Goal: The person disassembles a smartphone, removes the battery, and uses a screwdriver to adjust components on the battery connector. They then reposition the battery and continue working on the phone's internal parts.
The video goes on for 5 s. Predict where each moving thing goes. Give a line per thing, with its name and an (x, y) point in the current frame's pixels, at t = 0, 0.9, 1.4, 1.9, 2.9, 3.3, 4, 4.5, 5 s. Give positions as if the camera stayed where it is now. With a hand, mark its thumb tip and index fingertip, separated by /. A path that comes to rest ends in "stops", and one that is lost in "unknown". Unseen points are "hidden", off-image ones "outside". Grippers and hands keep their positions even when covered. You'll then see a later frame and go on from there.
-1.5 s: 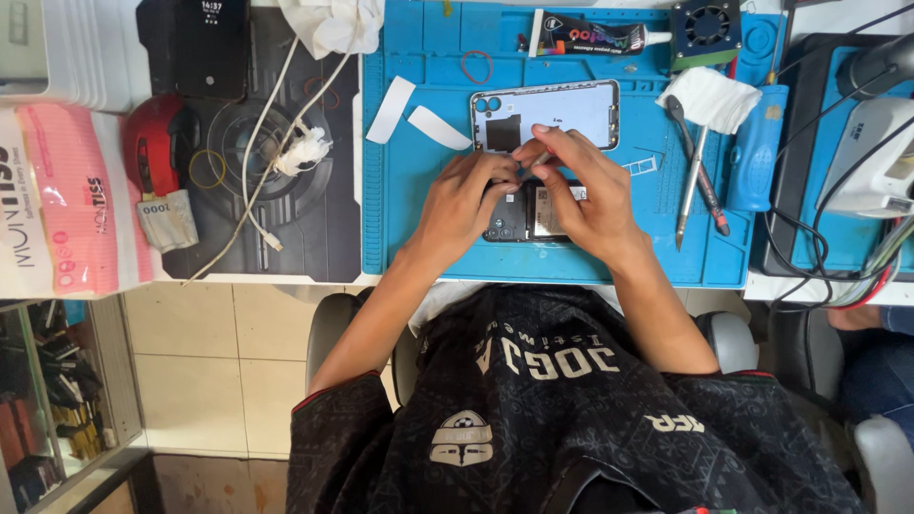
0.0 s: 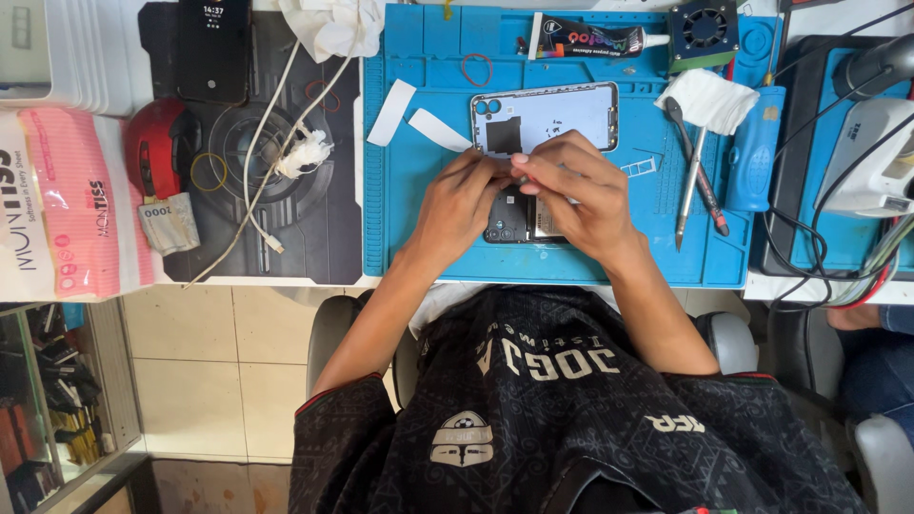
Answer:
small red-handled screwdriver: (524, 174) (510, 179) (513, 177) (522, 170) (532, 165) stops
right hand: (523, 182)/(515, 155) (508, 190)/(507, 153) (499, 183)/(504, 145) (509, 184)/(513, 148) (527, 167)/(519, 138) (534, 169)/(527, 137) (535, 159)/(528, 131) (531, 165)/(532, 135) (524, 178)/(524, 141)

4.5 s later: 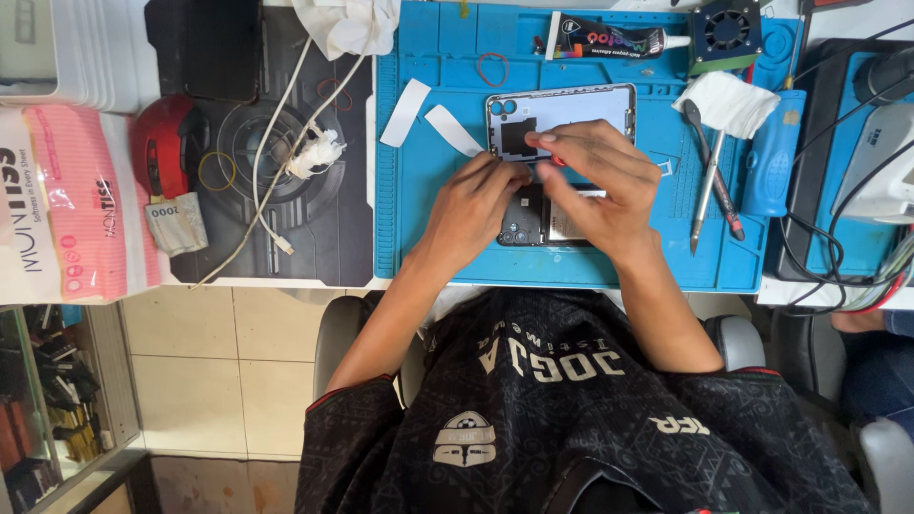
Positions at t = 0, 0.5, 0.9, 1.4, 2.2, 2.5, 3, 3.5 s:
small red-handled screwdriver: (551, 163) (545, 165) (530, 178) (526, 175) (527, 174) (624, 146) (696, 132) (657, 138)
left hand: (513, 185)/(521, 176) (514, 183)/(520, 176) (513, 185)/(518, 173) (511, 186)/(517, 174) (512, 180)/(516, 166) (531, 152)/(540, 133) (537, 138)/(557, 132) (556, 147)/(559, 141)
right hand: (541, 167)/(543, 138) (534, 181)/(535, 144) (535, 180)/(523, 153) (528, 183)/(521, 153) (530, 188)/(524, 153) (627, 140)/(645, 103) (712, 120)/(753, 80) (676, 128)/(713, 89)

